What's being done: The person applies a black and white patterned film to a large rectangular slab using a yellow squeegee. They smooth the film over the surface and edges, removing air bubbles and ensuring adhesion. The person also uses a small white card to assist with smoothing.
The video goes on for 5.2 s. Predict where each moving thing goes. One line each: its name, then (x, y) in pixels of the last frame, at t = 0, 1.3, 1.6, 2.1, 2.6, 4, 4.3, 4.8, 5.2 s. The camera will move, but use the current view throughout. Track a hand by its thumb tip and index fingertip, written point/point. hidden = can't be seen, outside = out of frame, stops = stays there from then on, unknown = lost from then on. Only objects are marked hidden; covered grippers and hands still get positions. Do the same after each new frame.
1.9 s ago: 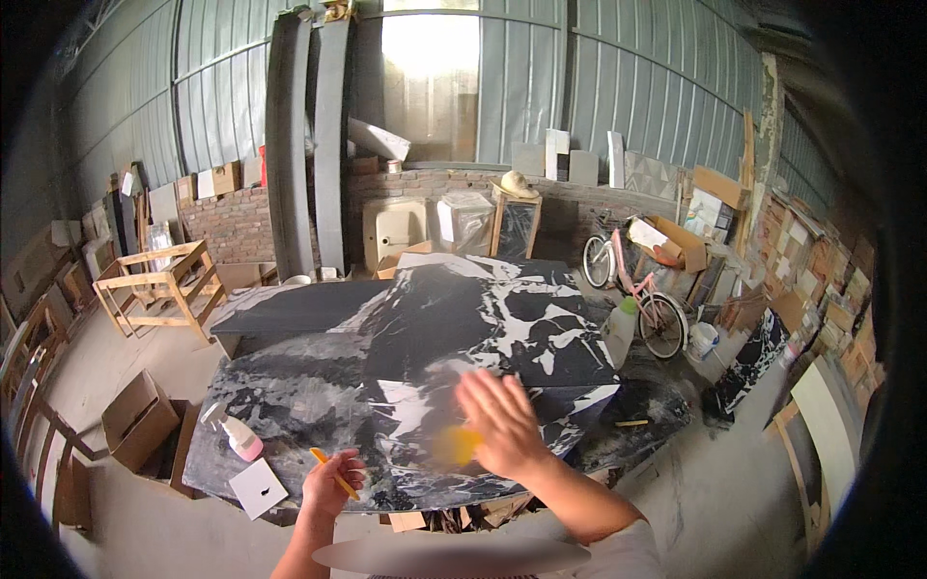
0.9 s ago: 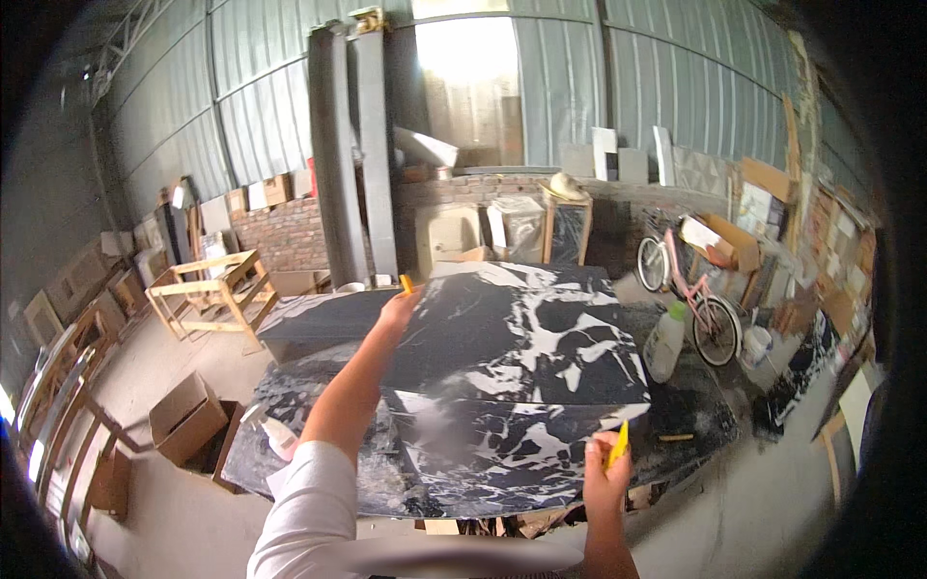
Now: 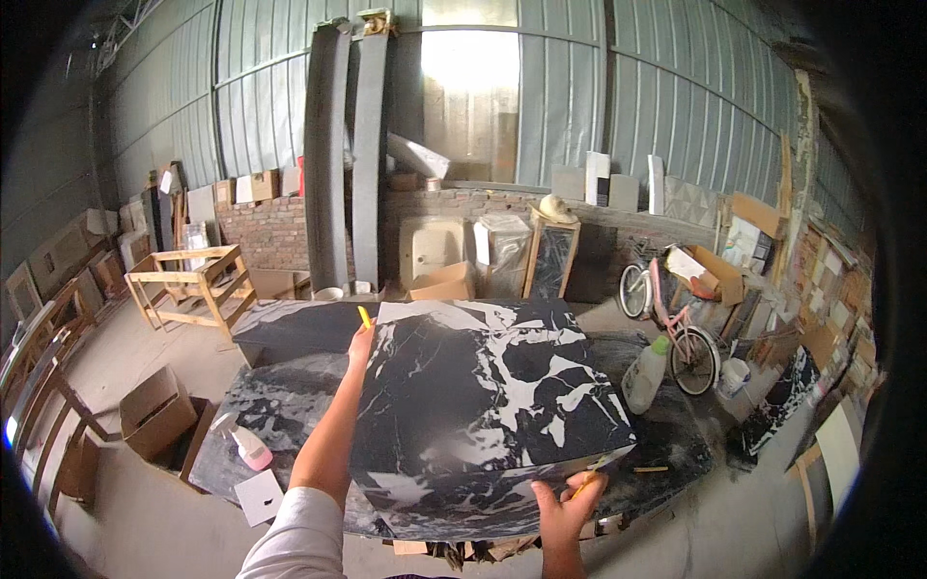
black and white marble-patterned slab box: (485, 405) (496, 446) (501, 442) (499, 437) (439, 414) (494, 404) (521, 425) (515, 438) (494, 437)
wide yellow scraper: (584, 486) (658, 443) (598, 448) (464, 422) (431, 514) (652, 482) outside (684, 555) (678, 514)
narrow yellow-orange spatula: (365, 317) (383, 455) (386, 456) (386, 461) (348, 498) (655, 435) (722, 577) (708, 531) (697, 486)
left hand: (375, 319)/(377, 317) (397, 451)/(402, 429) (401, 453)/(404, 431) (400, 460)/(408, 436) (377, 501)/(404, 457) (507, 324)/(521, 312) (508, 326)/(522, 333) (444, 336)/(455, 346) (393, 350)/(409, 349)
right hand: (529, 486)/(573, 481) (624, 464)/(627, 452) (574, 471)/(582, 459) (451, 441)/(475, 434) (409, 511)/(411, 500) (634, 472)/(627, 481) (674, 574)/(683, 570) (674, 537)/(672, 528) (666, 494)/(657, 483)

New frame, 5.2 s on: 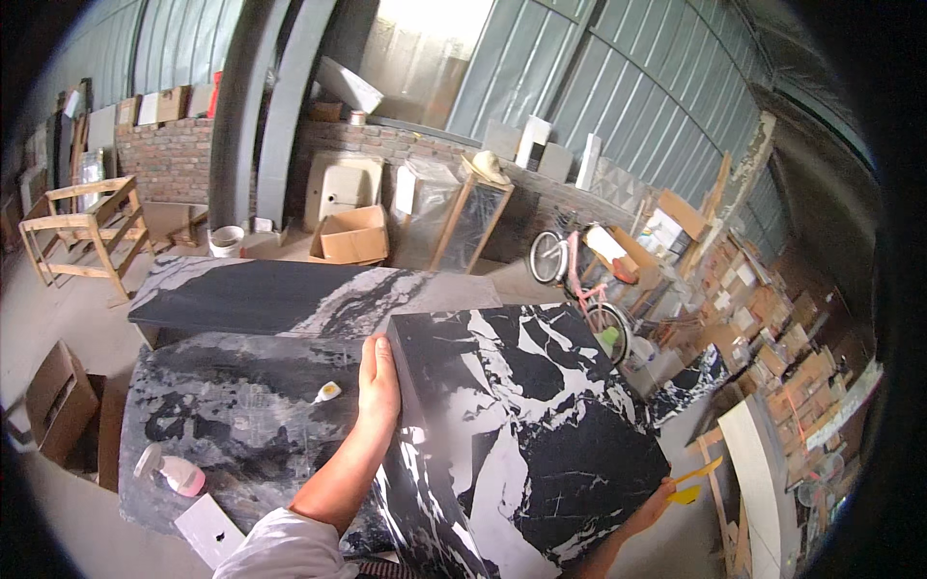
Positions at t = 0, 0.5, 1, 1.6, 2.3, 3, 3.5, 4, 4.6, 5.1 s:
black and white marble-patterned slab box: (514, 441) (515, 435) (486, 445) stops
wide yellow scraper: (684, 495) (673, 468) (655, 540) (359, 561) (367, 556) (352, 578) (298, 530) (300, 505) (297, 507) (292, 494)
narrow yellow-orange spatula: (698, 472) (682, 450) (659, 529) (320, 557) (326, 534) hidden hidden hidden hidden hidden
small white square card: (211, 530) (211, 530) (211, 530) (211, 530) (256, 542) (280, 525) (265, 493) (265, 485) (261, 472) (262, 471)
left hand: (379, 339)/(396, 335) (390, 390)/(377, 357) (382, 560)/(389, 554) (220, 555)/(215, 554) (242, 574)/(258, 560) (275, 559)/(283, 544) (264, 535)/(272, 525) (259, 522)/(267, 512) (254, 511)/(265, 498) (253, 511)/(264, 498)
right hand: (674, 480)/(659, 469) (667, 462)/(658, 451) (628, 551)/(616, 556) (345, 576)/(334, 570) (346, 566)/(346, 564) outside (306, 545)/(296, 544) (305, 521)/(294, 520) (309, 530)/(309, 509) (314, 517)/(305, 493)

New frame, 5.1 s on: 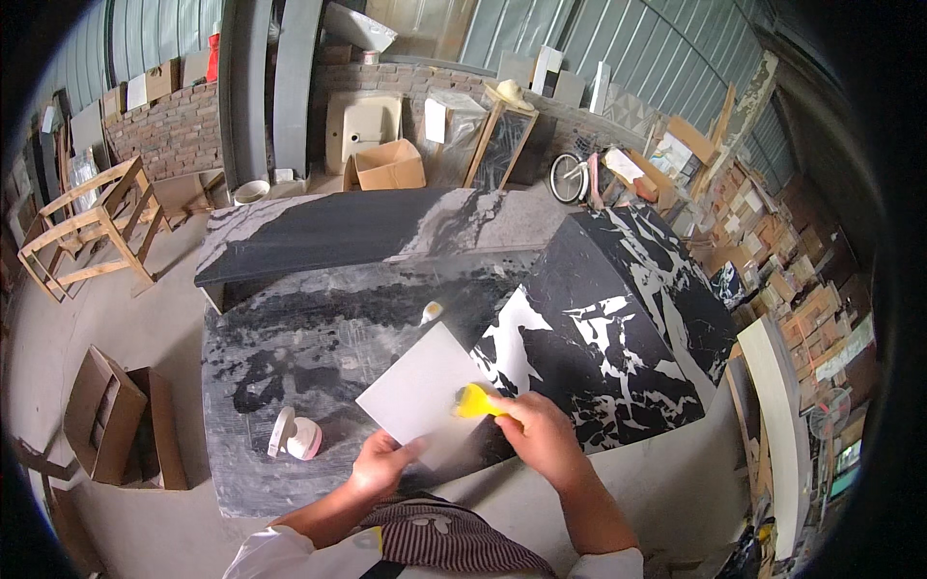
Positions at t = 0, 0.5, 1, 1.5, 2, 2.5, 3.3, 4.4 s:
wide yellow scraper: (477, 404) (470, 412) (474, 403) (472, 402) (471, 400) (469, 428) (460, 420) (451, 407)
right hand: (502, 420)/(493, 397) (494, 428)/(485, 406) (501, 417)/(489, 395) (495, 415)/(486, 394) (496, 414)/(487, 393) (488, 431)/(476, 438) (479, 428)/(467, 436) (452, 447)/(459, 414)

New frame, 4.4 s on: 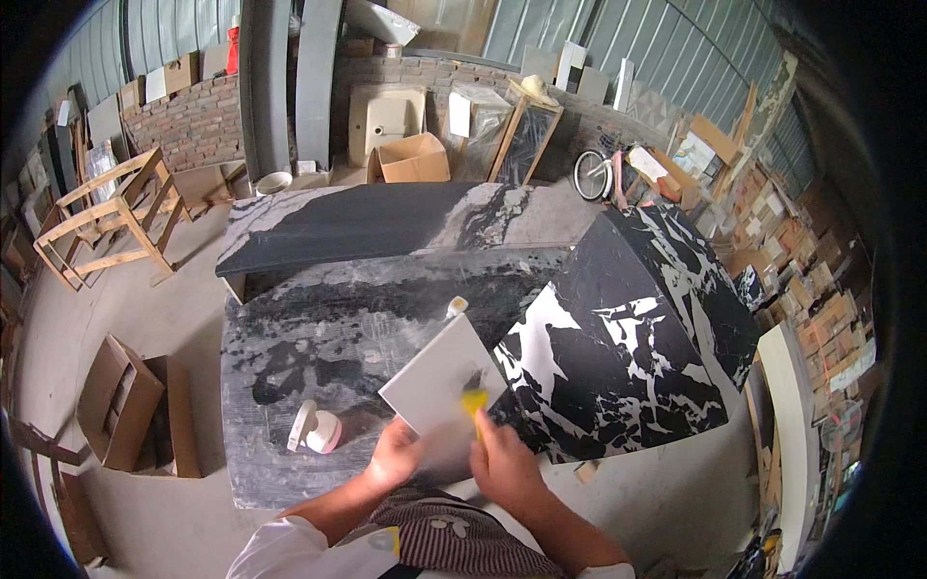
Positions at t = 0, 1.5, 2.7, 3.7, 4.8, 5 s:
wide yellow scraper: (475, 404) (498, 387) (500, 407) (485, 412) (448, 459) (429, 447)
small white square card: (443, 384) (452, 387) (459, 399) (448, 380) (476, 406) (448, 391)
left hand: (435, 432)/(438, 414) (443, 432)/(443, 419) (444, 438)/(448, 427) (445, 424)/(447, 409) (448, 451)/(461, 428) (427, 440)/(438, 418)
right hand: (475, 444)/(483, 410) (497, 425)/(507, 385) (516, 426)/(505, 417) (496, 450)/(495, 415) (508, 424)/(508, 411) (567, 411)/(556, 392)

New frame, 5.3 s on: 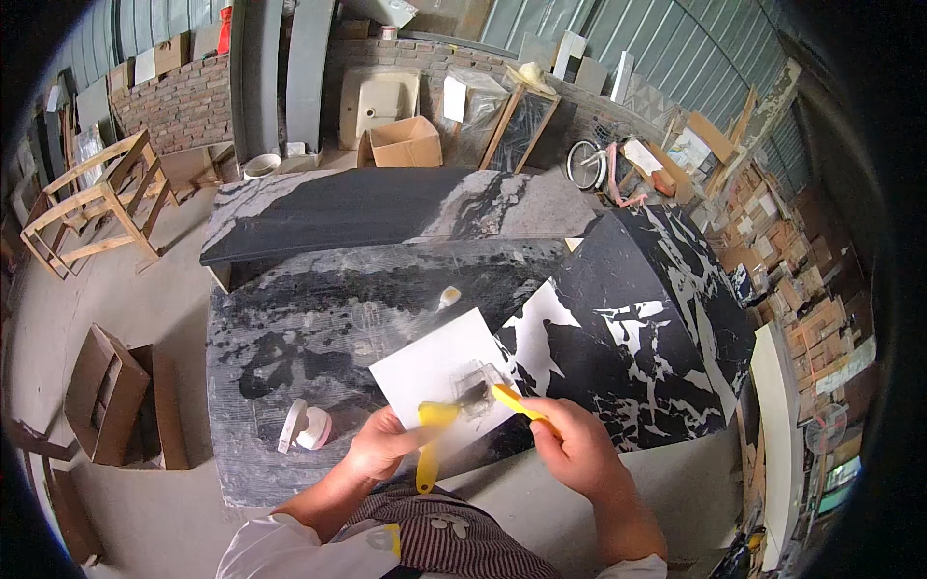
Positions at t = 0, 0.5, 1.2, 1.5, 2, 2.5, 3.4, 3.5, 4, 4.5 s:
narrow yellow-orange spatula: (516, 402) (486, 403) (601, 334) (650, 259) (628, 236) (627, 231) (630, 244) (635, 248) (646, 268) (526, 389)
small white square card: (446, 382) (446, 380) (433, 370) (447, 403) (444, 403) (443, 403) (440, 400) (441, 400) (445, 399) (453, 367)
left hand: (434, 436)/(440, 409) (436, 438)/(442, 411) (421, 425)/(428, 404) (432, 444)/(438, 429) (429, 444)/(434, 428) (428, 445)/(433, 428) (427, 443)/(432, 426) (428, 443)/(434, 426) (430, 441)/(436, 424) (436, 424)/(442, 397)
right hand: (538, 426)/(528, 399) (514, 427)/(499, 403) (625, 361)/(614, 339) (668, 284)/(664, 262) (645, 257)/(641, 240) (646, 251)/(639, 233) (650, 266)/(642, 248) (653, 272)/(646, 254) (667, 298)/(658, 276) (549, 406)/(547, 390)

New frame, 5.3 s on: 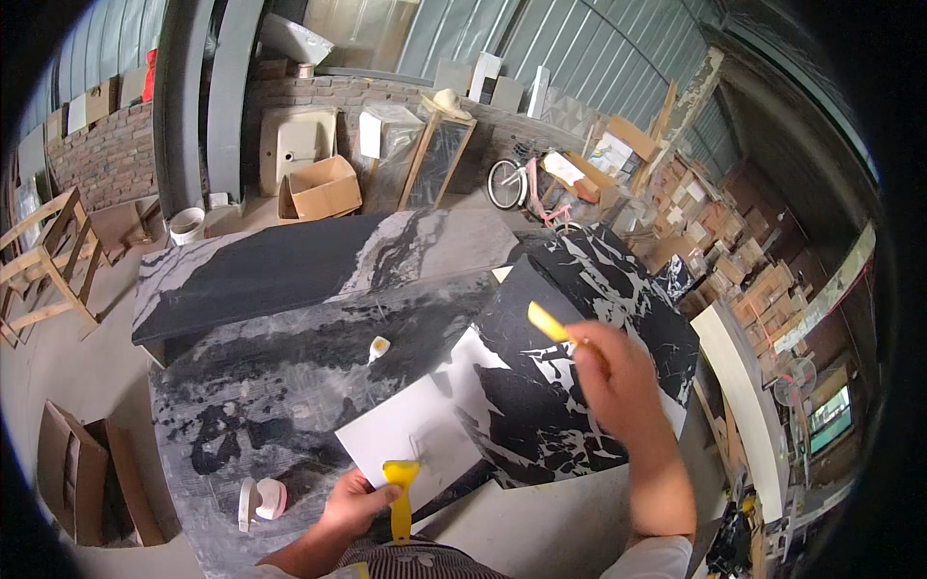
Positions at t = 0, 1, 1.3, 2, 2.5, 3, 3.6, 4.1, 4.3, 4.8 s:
wide yellow scraper: (401, 494) (402, 495) (399, 493) (393, 492) (390, 493) (397, 496) (383, 508) stops
narrow yellow-orange spatula: (549, 323) (560, 281) (559, 285) (557, 286) (548, 277) (575, 307) (558, 283) (552, 281) (554, 278) (561, 294)
small white square card: (410, 447) (410, 450) (407, 448) (399, 448) (396, 448) (406, 449) (393, 471) stops
left hand: (397, 490)/(401, 470) (400, 490)/(402, 471) (397, 489)/(399, 472) (391, 488)/(393, 470) (388, 489)/(391, 470) (393, 492)/(397, 474) (378, 501)/(381, 487) stops
right hand: (575, 358)/(569, 341) (583, 301)/(578, 284) (583, 308)/(578, 291) (582, 307)/(577, 292) (573, 298)/(566, 281) (600, 331)/(594, 317) (577, 310)/(573, 290) (578, 305)/(565, 284) (579, 298)/(566, 278) (588, 319)/(575, 297)

